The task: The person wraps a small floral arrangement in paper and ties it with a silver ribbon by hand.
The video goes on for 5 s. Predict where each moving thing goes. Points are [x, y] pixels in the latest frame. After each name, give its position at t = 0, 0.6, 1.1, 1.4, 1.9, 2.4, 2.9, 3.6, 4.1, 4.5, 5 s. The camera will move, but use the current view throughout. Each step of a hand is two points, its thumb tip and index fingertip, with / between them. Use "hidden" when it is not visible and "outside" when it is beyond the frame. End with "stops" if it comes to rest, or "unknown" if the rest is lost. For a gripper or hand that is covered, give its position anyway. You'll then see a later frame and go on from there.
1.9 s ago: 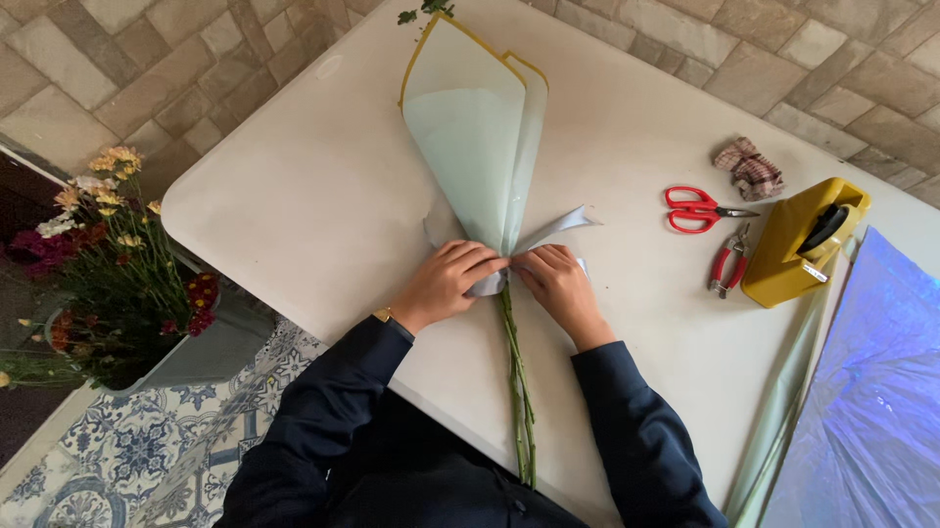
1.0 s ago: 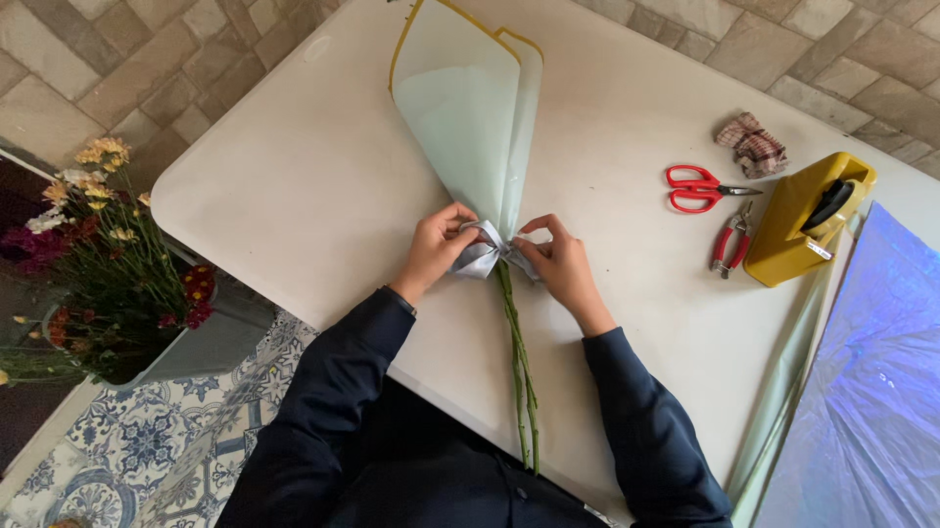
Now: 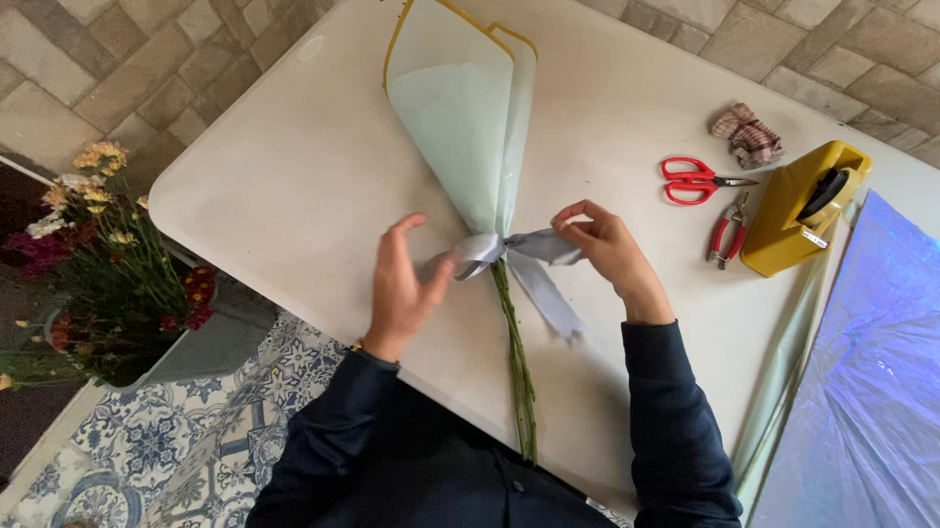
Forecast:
silver satin ribbon: [504, 251] [508, 249] [505, 248] [504, 251] [506, 251] [509, 261] [507, 261] [507, 249] [508, 260] [502, 248] [503, 229]
left hand: [451, 259]/[418, 216] [470, 263]/[496, 251] [485, 304]/[499, 288] [478, 306]/[478, 267] [482, 324]/[492, 248] [480, 274]/[490, 242] [477, 275]/[494, 250] [483, 247]/[482, 233] [470, 254]/[491, 243] [488, 251]/[499, 243] [483, 240]/[482, 258]
right hand: [560, 227]/[555, 218] [510, 263]/[547, 237] [558, 234]/[552, 227] [560, 210]/[554, 203] [544, 230]/[536, 211] [515, 248]/[507, 243] [516, 258]/[506, 243] [520, 258]/[512, 247] [515, 249]/[509, 247] [513, 242]/[522, 248] [513, 240]/[517, 251]

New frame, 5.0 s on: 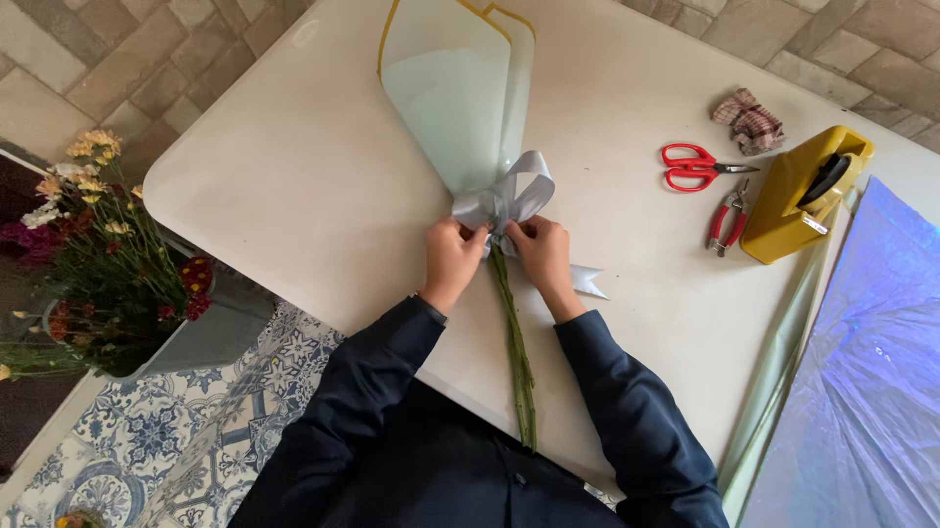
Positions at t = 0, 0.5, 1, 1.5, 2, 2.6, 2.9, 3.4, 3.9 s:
silver satin ribbon: [501, 214] [503, 220] [511, 222] [513, 222] [512, 214] [508, 211] [512, 218] [491, 219] [485, 227]
left hand: [481, 225]/[480, 243] [477, 225]/[477, 225] [487, 241]/[508, 219] [495, 222]/[504, 229] [491, 228]/[489, 224] [478, 226]/[484, 219] [483, 239]/[491, 214] [471, 219]/[469, 229] [467, 217]/[464, 225]

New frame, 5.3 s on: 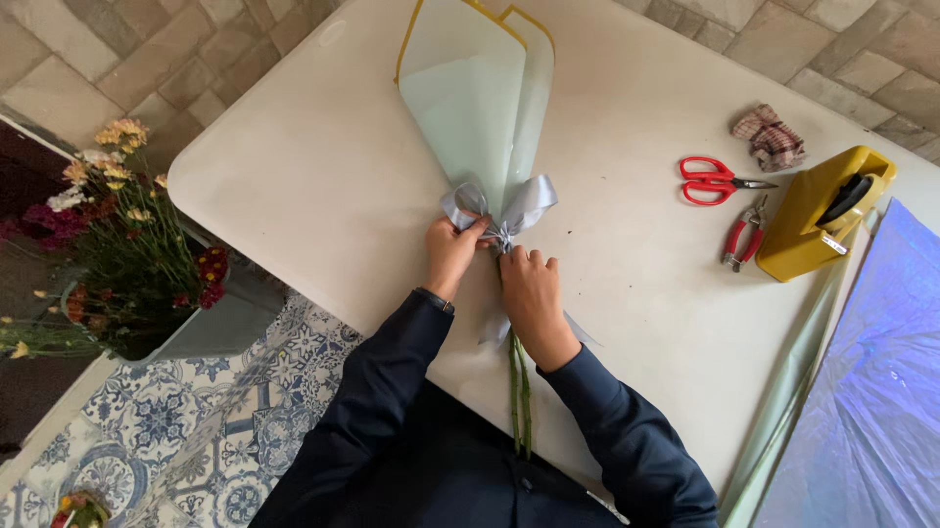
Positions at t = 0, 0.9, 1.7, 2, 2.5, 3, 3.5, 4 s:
silver satin ribbon: [501, 229] [503, 241] [509, 242] [509, 246] [506, 252] [502, 245] stops
left hand: [487, 216]/[486, 220] [443, 236]/[409, 205] [507, 268]/[532, 239] [511, 272]/[530, 234] [504, 271]/[524, 234] [482, 265]/[511, 229] [491, 236]/[490, 238] [489, 247]/[505, 217]
right hand: [515, 271]/[511, 267] [536, 360]/[542, 352] [557, 264]/[549, 270] [535, 278]/[539, 279] [505, 304]/[508, 323] [555, 242]/[574, 248] [536, 224]/[533, 220] [568, 209]/[568, 197]

